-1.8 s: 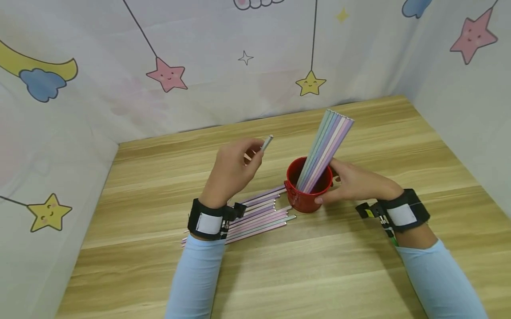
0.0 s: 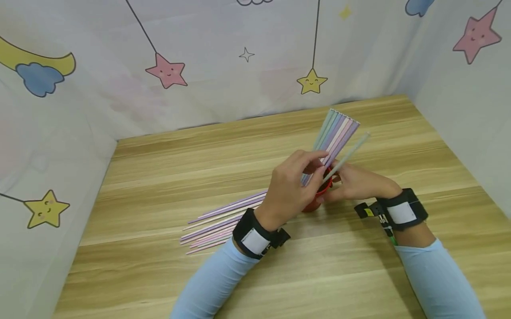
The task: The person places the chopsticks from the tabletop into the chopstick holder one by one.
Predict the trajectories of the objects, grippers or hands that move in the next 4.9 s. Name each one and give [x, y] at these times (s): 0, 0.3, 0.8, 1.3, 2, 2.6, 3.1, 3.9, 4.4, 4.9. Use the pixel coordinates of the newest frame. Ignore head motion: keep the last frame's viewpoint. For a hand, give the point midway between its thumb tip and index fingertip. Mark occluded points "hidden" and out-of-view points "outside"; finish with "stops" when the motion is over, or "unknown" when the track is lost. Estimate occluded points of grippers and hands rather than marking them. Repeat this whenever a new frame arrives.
purple chopstick: [237, 203] [237, 203] [237, 203] [240, 202] [241, 182] [255, 156] [259, 142] [299, 153] [319, 147] [319, 147]
left hand: [318, 162] [297, 154] [268, 181] [261, 189] [258, 167] [259, 138] [249, 136] [295, 151] [292, 153] [276, 172]

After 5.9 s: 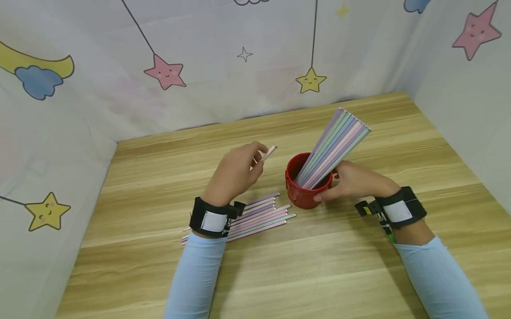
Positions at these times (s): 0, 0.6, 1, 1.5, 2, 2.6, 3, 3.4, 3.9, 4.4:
pale pink chopstick: [238, 180] [229, 139] [267, 150] [318, 171] [338, 162] stops
purple chopstick: [236, 207] [236, 207] [236, 207] [236, 207] [236, 207] [236, 207] [234, 208] [234, 206] [236, 197] [240, 184]
left hand: [261, 157] [212, 124] [245, 131] [316, 169] [305, 168] [272, 177] [266, 195] [269, 196] [271, 184] [268, 158]

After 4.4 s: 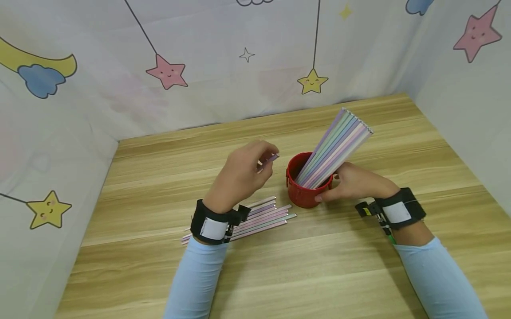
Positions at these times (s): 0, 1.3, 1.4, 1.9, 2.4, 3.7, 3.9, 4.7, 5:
red bucket-shaped chopstick holder: [309, 181] [309, 181] [310, 183] [312, 182] [301, 168] [307, 180] stops
purple chopstick: [242, 183] [299, 166] [310, 171] [331, 170] [339, 162] stops
pale pink chopstick: [231, 214] [231, 214] [231, 214] [231, 214] [231, 214] [229, 212] [229, 201] [234, 150] [261, 158]
left hand: [270, 158] [290, 152] [307, 164] [318, 174] [329, 184] [261, 190] [261, 176] [191, 127] [226, 133]

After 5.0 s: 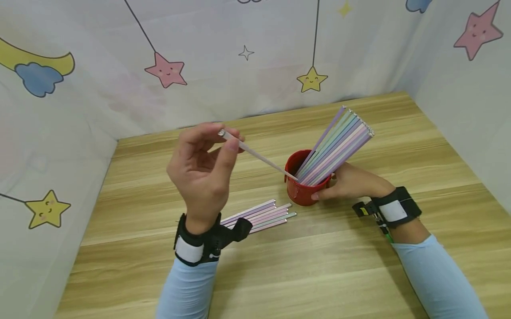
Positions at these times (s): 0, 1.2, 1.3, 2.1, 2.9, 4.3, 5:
pale pink chopstick: [261, 158] [333, 171] [335, 167] [336, 159] stops
pale pink chopstick: [232, 216] [232, 216] [232, 216] [230, 217] [230, 205] [263, 151] [292, 145]
left hand: [225, 133] [320, 177] [316, 175] [266, 197] [264, 177] [231, 135] [285, 138]

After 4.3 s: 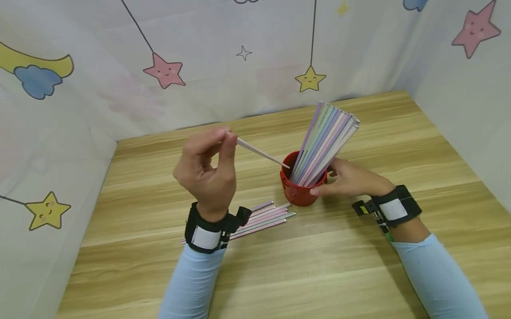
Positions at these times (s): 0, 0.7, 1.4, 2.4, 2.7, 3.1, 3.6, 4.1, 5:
pale pink chopstick: [257, 151] [289, 144] [296, 141] stops
purple chopstick: [229, 220] [229, 220] [229, 220] [229, 197] [234, 175] [241, 158] [234, 146] [272, 159] [286, 143]
left hand: [227, 135] [282, 138] [267, 182] [261, 171] [256, 150] [225, 130] [185, 126] [251, 137] [268, 149]

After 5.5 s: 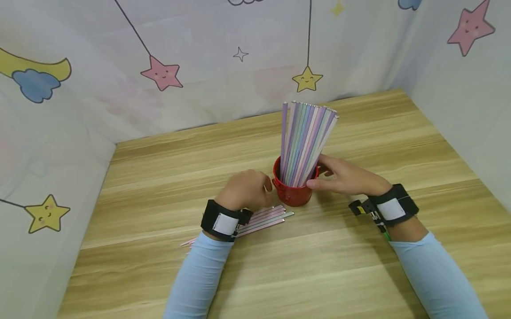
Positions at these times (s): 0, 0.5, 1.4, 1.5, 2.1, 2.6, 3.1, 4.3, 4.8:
pink chopstick: [227, 225] [228, 225] [224, 170] [224, 166] [244, 153] [271, 158] [277, 150] [277, 145] [277, 145]
left hand: [267, 198] [267, 208] [206, 134] [195, 131] [204, 129] [263, 135] [270, 134] [266, 191] [270, 205]

